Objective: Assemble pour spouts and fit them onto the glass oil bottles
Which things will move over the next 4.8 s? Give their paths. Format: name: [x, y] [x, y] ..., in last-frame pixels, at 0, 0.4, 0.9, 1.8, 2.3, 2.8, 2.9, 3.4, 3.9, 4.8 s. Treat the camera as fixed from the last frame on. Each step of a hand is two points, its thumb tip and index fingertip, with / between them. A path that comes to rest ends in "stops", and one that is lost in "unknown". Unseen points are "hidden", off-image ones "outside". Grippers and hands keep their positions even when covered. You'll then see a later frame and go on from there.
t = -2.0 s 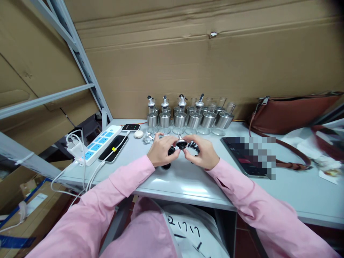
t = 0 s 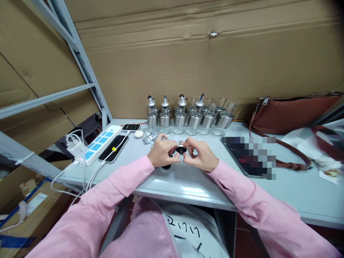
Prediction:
silver pour spout with black stopper: [181, 149] [181, 144] [181, 142] [174, 146] [173, 144] [174, 147] [174, 147] stops
black spout lever: hidden hidden hidden [193, 145] [192, 144] [183, 144] [183, 144] [180, 145] [182, 143] [182, 147]
left hand: [177, 154]/[173, 154] [177, 150]/[177, 147] [183, 151]/[183, 140] [174, 151]/[178, 146] [176, 146]/[176, 145] [180, 147]/[177, 146] [181, 147]/[178, 147] [179, 148]/[177, 150] [182, 150]/[180, 143] [185, 158]/[181, 143]
right hand: [186, 154]/[187, 152] [181, 153]/[183, 146] [182, 147]/[184, 144] [188, 147]/[188, 147] [189, 138]/[188, 140] [187, 139]/[185, 142] [187, 139]/[184, 142] [183, 143]/[183, 139] [184, 141]/[183, 138] [183, 145]/[183, 145]

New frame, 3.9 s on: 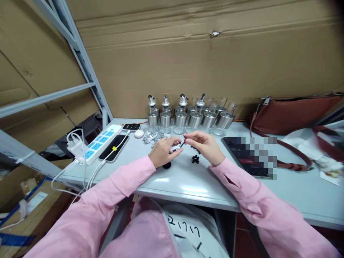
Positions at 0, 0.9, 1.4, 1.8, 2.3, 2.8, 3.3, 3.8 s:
black spout lever: [182, 143] [182, 147] [181, 146] [179, 150] [182, 146] [180, 150] stops
left hand: [183, 150]/[181, 143] [186, 158]/[181, 143] [185, 155]/[182, 142] [186, 155]/[181, 146] [184, 151]/[178, 148] [181, 145]/[177, 148] [180, 144]/[176, 146] [189, 161]/[176, 146]
right hand: [185, 141]/[184, 138] [184, 145]/[183, 145] [182, 150]/[183, 145] [181, 149]/[186, 146] [182, 150]/[185, 146] stops

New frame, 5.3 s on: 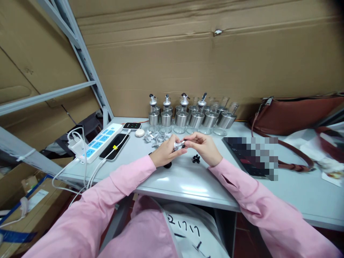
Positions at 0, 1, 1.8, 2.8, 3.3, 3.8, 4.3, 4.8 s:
silver pour spout with black stopper: [178, 145] [178, 145] [179, 146] [210, 98] [213, 106] [236, 108] [212, 131] [205, 134]
black spout lever: [183, 144] [183, 143] [184, 144] [212, 100] [214, 107] [238, 108] [214, 133] [206, 135]
glass oil bottle with steel sleeve: [211, 119] [211, 119] [211, 119] [211, 119] [208, 118] [215, 119] [190, 143] [185, 150]
left hand: [187, 150]/[179, 145] [184, 148]/[178, 145] [185, 150]/[182, 144] [182, 148]/[186, 139] [183, 149]/[186, 140] [184, 150]/[183, 131] [193, 167]/[188, 136] [190, 168]/[184, 144]
right hand: [184, 143]/[187, 141] [184, 144]/[185, 141] [185, 143]/[186, 143] [207, 101]/[203, 93] [210, 109]/[206, 102] [225, 104]/[228, 93] [197, 127]/[194, 119] [192, 130]/[184, 131]

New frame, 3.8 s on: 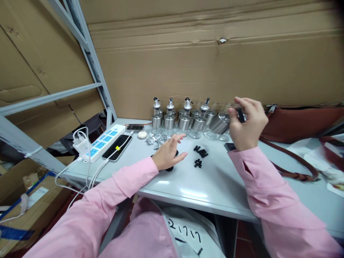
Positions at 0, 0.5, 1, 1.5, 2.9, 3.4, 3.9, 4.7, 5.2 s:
silver pour spout with black stopper: [240, 115] [218, 137] [210, 140] [205, 133] [197, 137] [236, 97] [227, 102] [220, 107] [220, 107]
black spout lever: [241, 115] [220, 139] [211, 141] [215, 124] [201, 130] [246, 84] [233, 94] [223, 101] [223, 101]
glass oil bottle with steel sleeve: [219, 125] [195, 148] [188, 154] [189, 155] [190, 157] [222, 127] [217, 125] [214, 124] [214, 124]
left hand: [186, 154]/[186, 135] [195, 171]/[191, 140] [193, 172]/[187, 147] [193, 173]/[186, 149] [193, 175]/[188, 149] [192, 169]/[191, 149] [192, 168]/[192, 152] [190, 164]/[191, 158] [174, 138]/[177, 136]
right hand: [229, 110]/[232, 100] [201, 131]/[198, 124] [196, 134]/[188, 135] [212, 119]/[207, 118] [184, 140]/[184, 129] [219, 103]/[228, 96] unknown

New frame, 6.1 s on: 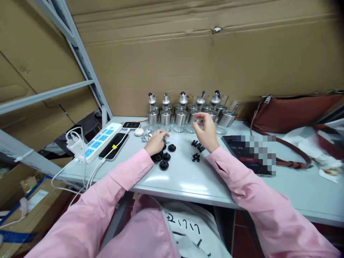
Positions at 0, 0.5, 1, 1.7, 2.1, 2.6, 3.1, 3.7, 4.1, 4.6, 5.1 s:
silver spout top: [166, 138] [166, 137] [174, 135] [177, 138] [178, 138] [179, 138] [180, 141] stops
left hand: [160, 141]/[169, 137] [159, 138]/[169, 133] [171, 135]/[178, 136] [179, 142]/[182, 137] [179, 142]/[182, 137] [182, 146]/[182, 139] stops
right hand: [195, 123]/[194, 116] [194, 125]/[193, 118] [178, 134]/[175, 132] [181, 132]/[181, 132] [180, 132]/[180, 132] [180, 133]/[181, 133] [181, 133]/[182, 133] [185, 141]/[187, 142] [192, 146]/[191, 146] [190, 147]/[191, 147] [192, 155]/[193, 154]

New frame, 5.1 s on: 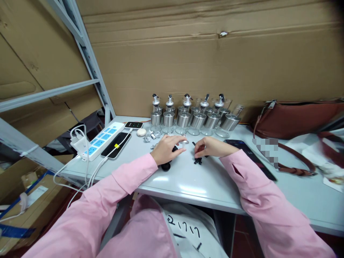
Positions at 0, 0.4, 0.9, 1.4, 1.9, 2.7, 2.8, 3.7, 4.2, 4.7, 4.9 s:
silver spout top: [181, 144] [182, 144] [182, 144] [183, 147] [184, 146] [184, 146] [184, 146] [184, 147] [188, 141] stops
small black spout plug: [196, 158] [196, 157] [194, 139] [191, 137] [190, 138] [189, 138] [188, 138] [189, 137] [189, 138] stops
left hand: [185, 150]/[187, 142] [185, 150]/[187, 142] [186, 151]/[188, 143] [187, 154]/[190, 147] [187, 154]/[189, 146] [187, 154]/[190, 146] [187, 154]/[190, 146] [187, 155]/[190, 148] stops
right hand: [194, 157]/[195, 156] [195, 157]/[196, 156] [193, 140]/[195, 138] [192, 137]/[192, 130] [190, 139]/[190, 132] [189, 140]/[187, 137] [189, 139]/[188, 137] [189, 138]/[192, 139] [190, 135]/[187, 136] [189, 137]/[186, 135] [189, 138]/[187, 134]

